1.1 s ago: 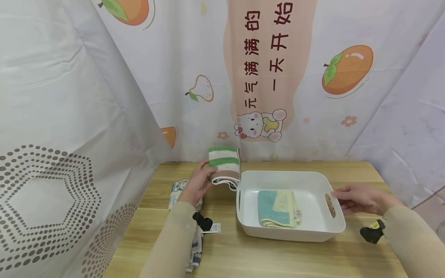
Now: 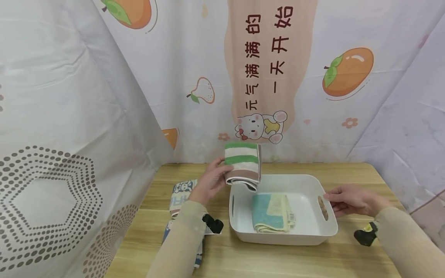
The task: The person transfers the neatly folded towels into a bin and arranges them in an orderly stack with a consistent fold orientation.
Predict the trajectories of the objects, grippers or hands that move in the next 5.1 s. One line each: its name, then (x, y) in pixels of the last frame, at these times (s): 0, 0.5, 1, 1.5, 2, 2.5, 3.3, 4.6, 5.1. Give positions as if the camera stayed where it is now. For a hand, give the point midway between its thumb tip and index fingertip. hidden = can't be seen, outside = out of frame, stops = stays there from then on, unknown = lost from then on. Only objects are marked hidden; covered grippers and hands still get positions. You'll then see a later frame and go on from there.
green, white and brown striped towel: (243, 164) (248, 166) (250, 166) (253, 168) (256, 170) (261, 172) (268, 174) (274, 178) (275, 180)
left hand: (230, 162) (236, 164) (238, 165) (241, 166) (244, 167) (248, 169) (257, 170) (263, 175) (262, 173)
right hand: (325, 202) (322, 203) (323, 203) (327, 200) (327, 194) (313, 190) (298, 182) (292, 172) (290, 172)

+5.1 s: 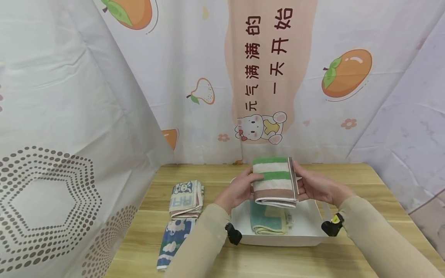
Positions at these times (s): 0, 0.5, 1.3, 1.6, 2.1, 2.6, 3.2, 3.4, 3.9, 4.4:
green, white and brown striped towel: (275, 181) (273, 184) (274, 190) (273, 193) (272, 198) (271, 202) (271, 205) stops
left hand: (262, 174) (261, 173) (261, 179) (260, 182) (259, 188) (258, 192) (258, 197) stops
right hand: (290, 172) (286, 180) (284, 184) (284, 185) (284, 191) (283, 196) (283, 200) (283, 201) (285, 205) (286, 207)

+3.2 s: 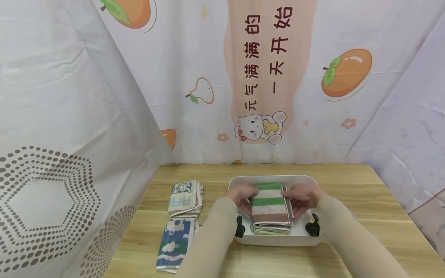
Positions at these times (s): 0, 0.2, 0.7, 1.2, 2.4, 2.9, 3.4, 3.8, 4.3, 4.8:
left hand: (257, 197) (257, 197) (255, 197) (254, 196) (252, 193) (249, 189) (242, 190) (235, 192) (223, 193) (211, 196)
right hand: (283, 200) (283, 201) (284, 205) (285, 207) (293, 200) (300, 195) (308, 191) (315, 190) (321, 192) (322, 199)

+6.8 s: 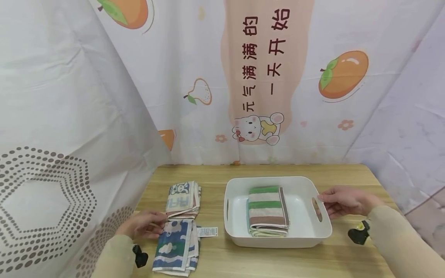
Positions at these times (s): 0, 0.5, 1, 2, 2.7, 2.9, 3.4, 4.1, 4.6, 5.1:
blue patterned towel: (177, 246) (177, 246) (180, 244) (177, 245) (172, 247) (174, 247) (175, 248) (182, 248) (187, 236) (189, 224)
left hand: (163, 221) (161, 229) (166, 230) (170, 234) (170, 232) (170, 231) (172, 233) (178, 224) (183, 215) (185, 204)

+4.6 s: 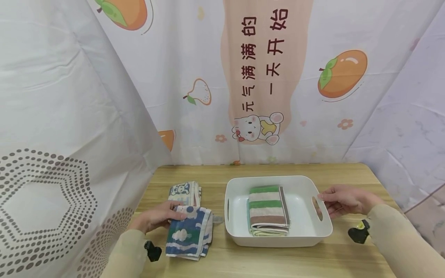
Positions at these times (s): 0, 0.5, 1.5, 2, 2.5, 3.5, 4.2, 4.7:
blue patterned towel: (189, 232) (192, 220) (200, 199) (204, 192) (210, 188) (226, 189) (239, 188) (244, 191)
left hand: (184, 215) (185, 205) (191, 185) (195, 178) (201, 174) (216, 174) (230, 173) (238, 176)
right hand: (319, 204) (319, 204) (320, 204) (320, 203) (319, 203) (320, 197) (303, 183) (284, 179)

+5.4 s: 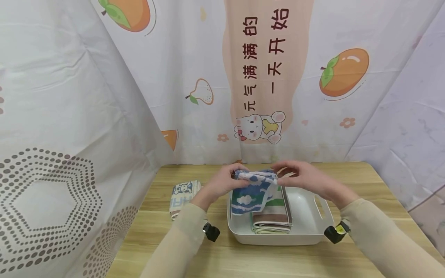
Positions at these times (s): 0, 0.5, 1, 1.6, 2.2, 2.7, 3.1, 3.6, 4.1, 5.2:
blue patterned towel: (253, 192) (256, 192) (256, 192) (259, 193) (261, 191) (262, 190) (263, 190) (266, 188) (268, 189) (272, 197)
left hand: (249, 179) (254, 182) (255, 184) (255, 182) (253, 176) (253, 174) (253, 173) (254, 176) (258, 183) (255, 185)
right hand: (275, 176) (268, 179) (268, 179) (272, 175) (275, 177) (274, 180) (272, 183) (276, 182) (279, 183) (284, 186)

